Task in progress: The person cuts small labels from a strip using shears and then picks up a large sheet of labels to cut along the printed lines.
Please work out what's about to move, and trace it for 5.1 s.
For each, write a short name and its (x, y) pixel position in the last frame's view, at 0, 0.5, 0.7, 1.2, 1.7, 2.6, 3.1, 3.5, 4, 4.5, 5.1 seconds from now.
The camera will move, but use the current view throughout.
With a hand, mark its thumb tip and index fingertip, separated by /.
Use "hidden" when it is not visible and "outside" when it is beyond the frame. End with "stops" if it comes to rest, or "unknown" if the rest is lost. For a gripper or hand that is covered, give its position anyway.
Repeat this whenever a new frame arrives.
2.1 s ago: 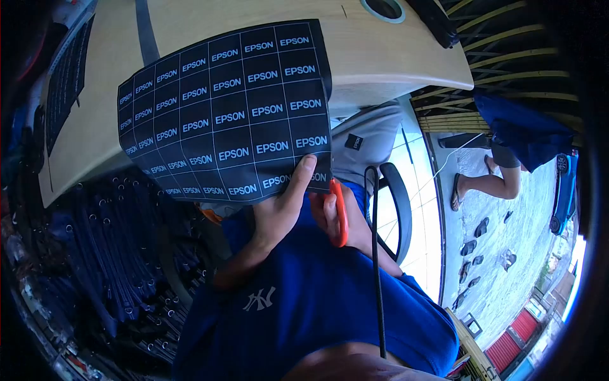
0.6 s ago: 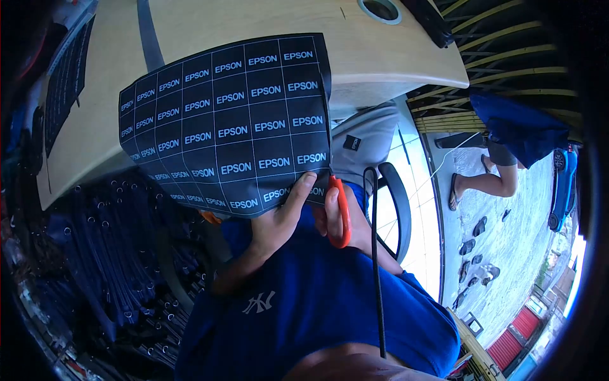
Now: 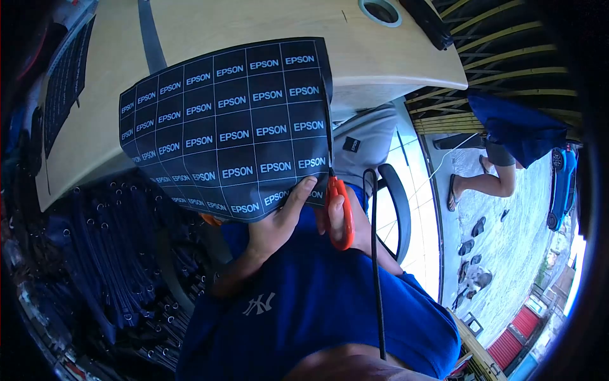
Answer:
large black EPSON label sheet: (229, 132) (230, 135) (229, 136) (236, 139) (236, 138) (237, 143) (239, 143) (236, 144) (234, 142) (238, 147) (213, 127)
orange-handled shears: (332, 176) (333, 176) (333, 175) (339, 170) (338, 170) (339, 160) (340, 154) (340, 152) (339, 149) (346, 145) (356, 138)
left hand: (312, 187)/(306, 169) (311, 190)/(307, 175) (310, 189)/(305, 174) (312, 200)/(309, 180) (314, 202)/(308, 182) (315, 210)/(309, 190) (311, 212)/(312, 188) (311, 212)/(308, 190) (308, 212)/(308, 190) (302, 214)/(305, 188) (248, 209)/(245, 182)
right hand: (338, 199)/(318, 206) (333, 179)/(320, 215) (332, 181)/(320, 211) (333, 183)/(322, 201) (330, 179)/(321, 202) (334, 165)/(321, 196) (339, 169)/(326, 189) (343, 156)/(330, 194) (343, 169)/(330, 186) (347, 166)/(334, 183) (340, 167)/(329, 159)

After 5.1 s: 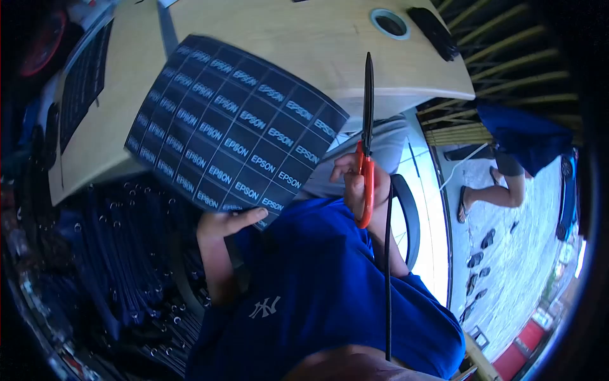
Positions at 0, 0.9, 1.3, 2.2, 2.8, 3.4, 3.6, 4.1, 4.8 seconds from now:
large black EPSON label sheet: (231, 133) (208, 94) (205, 88) (208, 86) (213, 94) (216, 97) stops
orange-handled shears: (366, 148) (335, 125) (323, 116) (338, 163) (321, 201) (316, 192) stops
left hand: (262, 213)/(259, 187) (186, 175)/(188, 162) (179, 169)/(182, 158) (277, 151)/(284, 157) (284, 148)/(285, 147) (292, 152)/(289, 153) (291, 153)/(291, 154) (292, 156)/(294, 151) (291, 154)/(292, 160)
right hand: (351, 174)/(341, 167) (300, 147)/(302, 136) (287, 140)/(297, 128) (316, 198)/(322, 179) (326, 241)/(309, 220) (323, 229)/(304, 213) (325, 227)/(305, 212) stops

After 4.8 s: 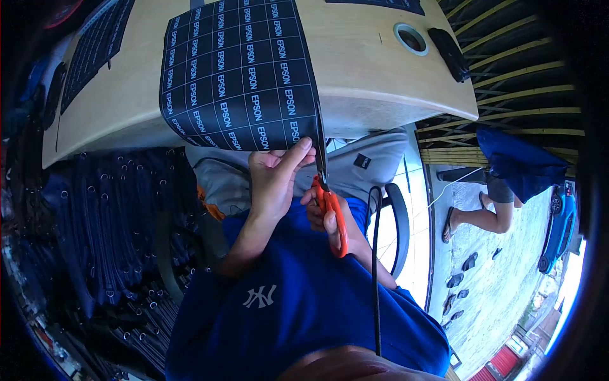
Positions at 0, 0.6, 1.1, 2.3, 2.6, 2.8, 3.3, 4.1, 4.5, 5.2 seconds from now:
large black EPSON label sheet: (241, 76) (239, 76) (238, 75) (235, 77) (233, 75) (236, 73) (248, 71) (249, 70) (253, 72) (262, 74)
orange-handled shears: (324, 181) (323, 181) (321, 182) (319, 182) (319, 181) (320, 181) (324, 178) (322, 178) (325, 175) (331, 170)
left hand: (303, 143)/(304, 149) (302, 142)/(302, 146) (301, 144)/(299, 151) (299, 142)/(300, 143) (301, 138)/(302, 135) (304, 136)/(302, 133) (311, 143)/(309, 140) (313, 145)/(312, 142) (316, 150)/(313, 145) (324, 157)/(320, 154)
right hand: (331, 216)/(306, 203) (329, 218)/(303, 202) (325, 220)/(303, 201) (310, 205)/(313, 216) (311, 205)/(314, 217) (314, 208)/(314, 217) (329, 213)/(312, 209) (320, 197)/(310, 210) (325, 200)/(311, 207) (329, 183)/(315, 203)

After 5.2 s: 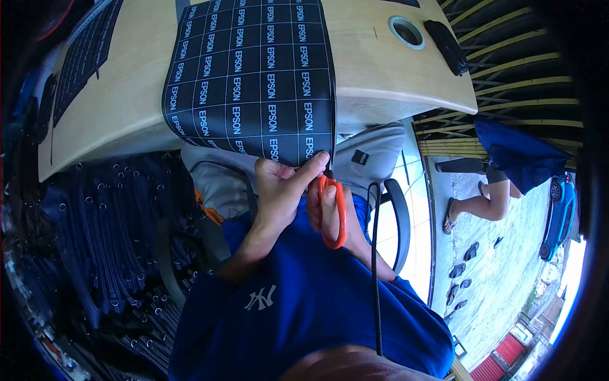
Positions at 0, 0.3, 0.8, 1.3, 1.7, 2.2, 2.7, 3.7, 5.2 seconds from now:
large black EPSON label sheet: (253, 76) (255, 74) (261, 81) (263, 81) (270, 84) (275, 89) (281, 96) (291, 110) (292, 117)
orange-handled shears: (329, 172) (331, 171) (338, 168) (341, 169) (346, 166) (349, 163) (357, 162) (368, 157) (371, 151)
left hand: (322, 160)/(318, 156) (324, 160)/(319, 156) (325, 175)/(322, 168) (325, 178)/(323, 170) (327, 181)/(326, 172) (326, 191)/(326, 178) (333, 200)/(330, 182) (350, 222)/(341, 187) (342, 231)/(338, 209)
right hand: (329, 186)/(315, 205) (328, 184)/(316, 205) (337, 183)/(318, 197) (338, 172)/(322, 202) (343, 176)/(321, 202) (349, 165)/(325, 203) (358, 163)/(329, 190) (365, 158)/(347, 185) (373, 149)/(349, 170)

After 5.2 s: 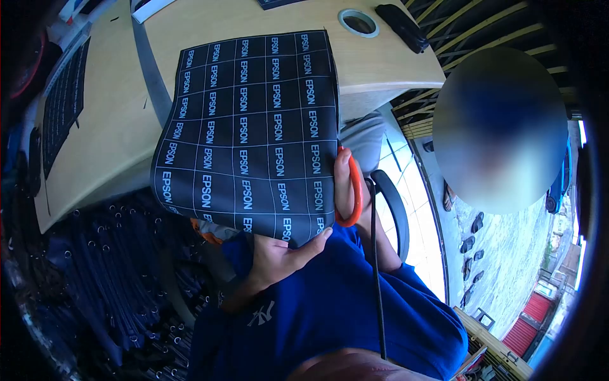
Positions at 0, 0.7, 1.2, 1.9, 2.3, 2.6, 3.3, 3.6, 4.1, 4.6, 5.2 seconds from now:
large black EPSON label sheet: (257, 133) (258, 136) (265, 144) (267, 155) (271, 156) (270, 158) (238, 126) (229, 138) (193, 113) (192, 44) (202, 74)
orange-handled shears: (342, 149) (341, 145) (347, 137) (353, 132) (354, 129) (355, 128) (356, 130) (328, 124) (358, 110) (381, 121) (340, 93)
left hand: (327, 233)/(318, 212) (328, 239)/(320, 220) (331, 251)/(327, 235) (322, 249)/(331, 242) (321, 259)/(328, 247) (315, 258)/(323, 249) (212, 211)/(203, 178) (214, 220)/(208, 200) (158, 177)/(157, 156) (137, 130)/(133, 113) (130, 167)/(124, 144)
right hand: (342, 146)/(325, 172) (342, 143)/(325, 171) (345, 136)/(320, 170) (354, 132)/(333, 164) (356, 128)/(337, 172) (358, 128)/(335, 166) (336, 139)/(338, 154) (306, 143)/(302, 139) (295, 117)/(300, 123) (297, 94)/(314, 102) (293, 111)/(303, 112)

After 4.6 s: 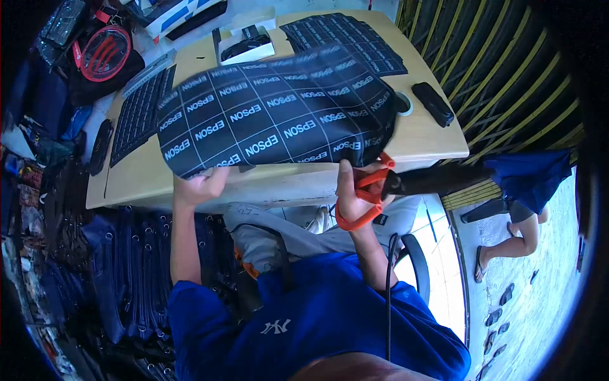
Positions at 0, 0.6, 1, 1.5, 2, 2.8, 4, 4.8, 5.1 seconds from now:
large black EPSON label sheet: (276, 112) (277, 133) (274, 132) (272, 134) (276, 137) (280, 142) (280, 148) stops
orange-handled shears: (398, 184) (373, 162) (384, 162) (385, 189) (371, 198) (358, 230) (356, 225) stops
left hand: (225, 160)/(226, 147) (205, 186)/(205, 168) (220, 198)/(215, 202) (332, 165)/(341, 177) (333, 174)/(340, 183) (340, 180)/(341, 179) (343, 186)/(344, 187) stops
right hand: (342, 160)/(353, 167) (339, 173)/(346, 174) (352, 172)/(358, 172) (359, 197)/(367, 192) (348, 224)/(356, 213) (353, 255)/(350, 252) (355, 248)/(345, 251) (349, 236)/(345, 254) (350, 237)/(348, 255)

